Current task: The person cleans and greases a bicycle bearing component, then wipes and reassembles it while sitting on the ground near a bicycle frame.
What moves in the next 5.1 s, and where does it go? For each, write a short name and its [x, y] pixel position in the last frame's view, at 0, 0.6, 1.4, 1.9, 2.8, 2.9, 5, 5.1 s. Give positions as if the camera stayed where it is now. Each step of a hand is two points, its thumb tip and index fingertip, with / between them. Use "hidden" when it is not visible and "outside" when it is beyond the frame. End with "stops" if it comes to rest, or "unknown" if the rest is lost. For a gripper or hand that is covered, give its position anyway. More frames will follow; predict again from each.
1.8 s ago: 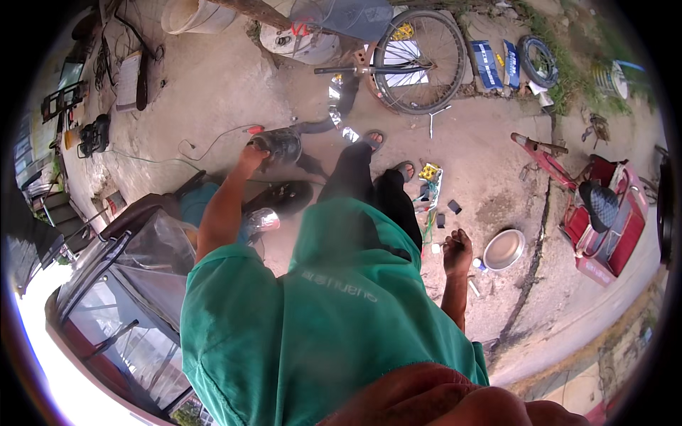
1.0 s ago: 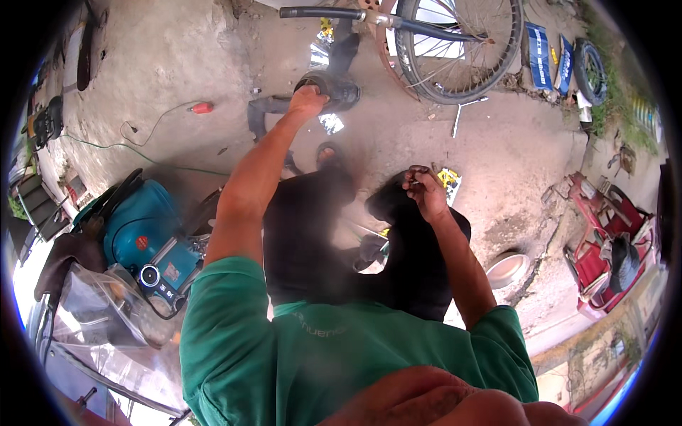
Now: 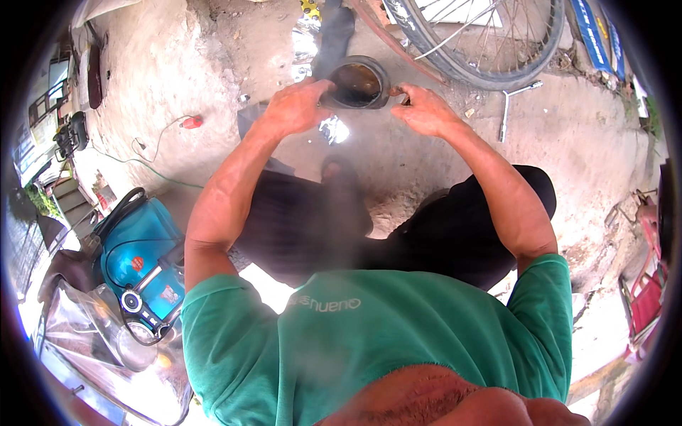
dark round grease can: [357, 84] [352, 89] [355, 84] [342, 88] [344, 85] [343, 84] [345, 91] [347, 92]
left hand: [326, 115]/[330, 86] [319, 119]/[330, 88] [302, 120]/[311, 111] [297, 126]/[302, 117] [300, 124]/[302, 116] [301, 125]/[303, 117] [226, 79]/[255, 64] [224, 77]/[255, 62]
right hand: [398, 110]/[395, 92] [372, 102]/[370, 68] [343, 115]/[331, 82] [330, 123]/[315, 99] [329, 120]/[314, 92] [328, 118]/[315, 91] [374, 103]/[364, 71] [376, 103]/[367, 70]

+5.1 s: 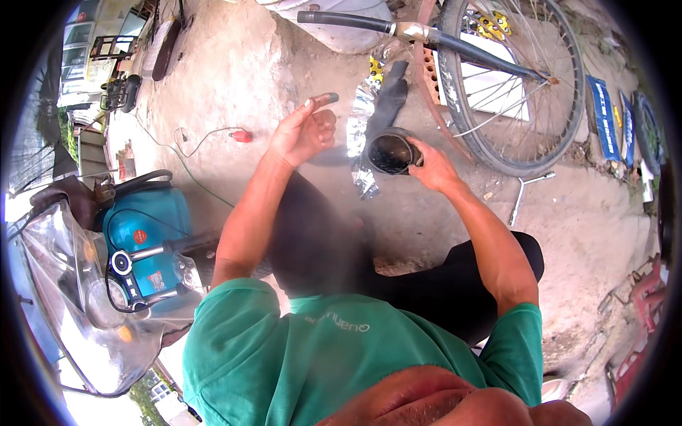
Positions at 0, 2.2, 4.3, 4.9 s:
left hand: [307, 100]/[332, 99] [389, 198]/[402, 174] [301, 53]/[270, 34] outside
right hand: [413, 168]/[412, 138] [411, 174]/[419, 172] [419, 164]/[426, 171] [423, 165]/[430, 172]

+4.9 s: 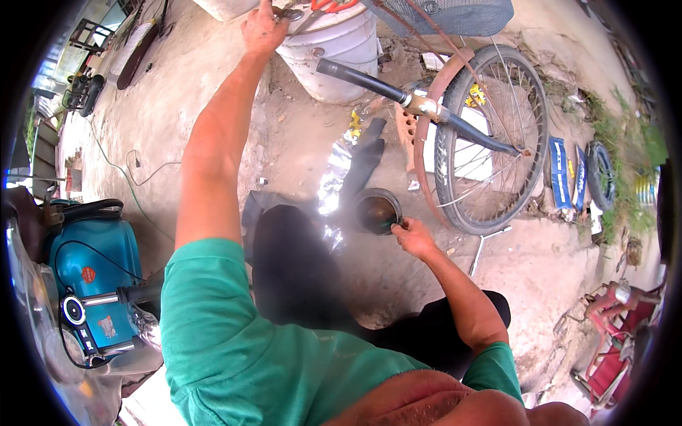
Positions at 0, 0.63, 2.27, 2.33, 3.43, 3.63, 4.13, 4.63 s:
dark round grease can: [376, 211] [376, 211] [422, 231] stops
metal bearing cup: [293, 15] [281, 20] [456, 214] [462, 210] [470, 198] [470, 201] [478, 191] [466, 199]
left hand: [283, 17]/outside [271, 25]/[245, 14] [477, 174]/[470, 151] [471, 162]/[462, 141] [452, 213]/[465, 196] [454, 214]/[465, 195] [459, 218]/[467, 204] [458, 214]/[473, 174]
right hand: [393, 225]/[398, 231] [392, 227]/[399, 231] [464, 220]/[450, 218] [476, 220]/[457, 214] [484, 205]/[466, 203] [479, 208]/[465, 204] [486, 202]/[480, 190] [473, 210]/[465, 200]

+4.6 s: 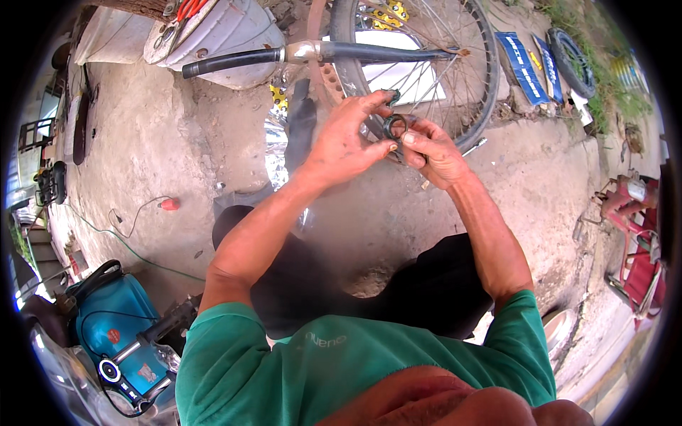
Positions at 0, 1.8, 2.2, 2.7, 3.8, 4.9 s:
metal bearing cup: [396, 127] [402, 119] [406, 114] [395, 129] [407, 121] [398, 121]
left hand: [388, 147]/[386, 96] [382, 142]/[390, 119] [369, 137]/[392, 124] [387, 150]/[390, 98] [387, 161]/[396, 134] [376, 142]/[379, 117]
right hand: [404, 136]/[397, 127] [414, 126]/[401, 112] [417, 122]/[405, 109] [404, 135]/[392, 125] [421, 118]/[408, 126] [407, 126]/[399, 109]

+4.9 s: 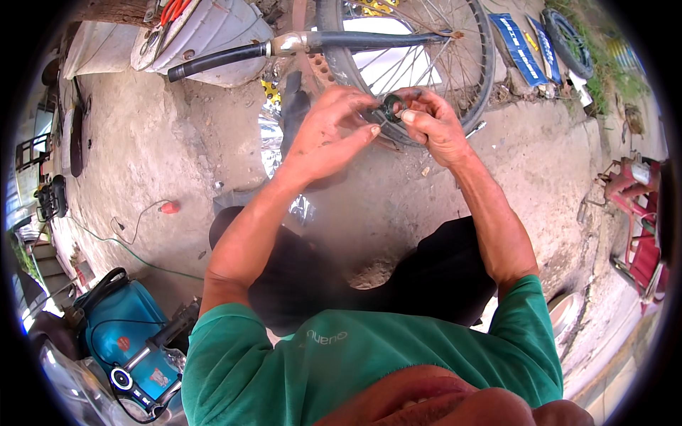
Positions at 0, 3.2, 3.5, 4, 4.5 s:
left hand: [372, 130]/[374, 105] [365, 124]/[373, 109] [369, 125]/[375, 110] [364, 120]/[363, 89] [359, 114]/[353, 84]
right hand: [404, 112]/[394, 95] [394, 98]/[386, 88] [394, 100]/[389, 88] [391, 107]/[382, 99] [390, 101]/[383, 93]

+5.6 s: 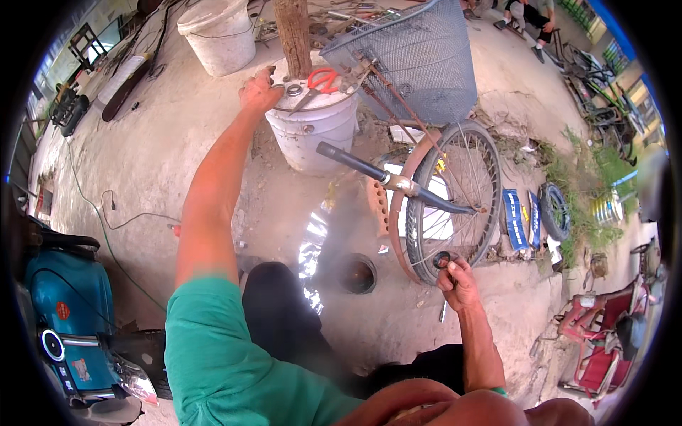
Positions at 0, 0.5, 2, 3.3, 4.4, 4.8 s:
metal bearing cup: [442, 260] [444, 265] [430, 251] [437, 258] [428, 260] [427, 260]
ball bearing retainer ring: [278, 89] [281, 89] [402, 245] [439, 257] [430, 261] [429, 260]
left hand: [280, 88]/[272, 70] [280, 89]/[276, 71] [397, 245]/[422, 196] [425, 268]/[449, 243] [423, 255]/[426, 229] [421, 254]/[425, 229]
right hand: [452, 263]/[443, 256] [451, 268]/[445, 259] [440, 256]/[431, 247] [442, 262]/[427, 255] [436, 264]/[425, 256] [433, 266]/[424, 259]

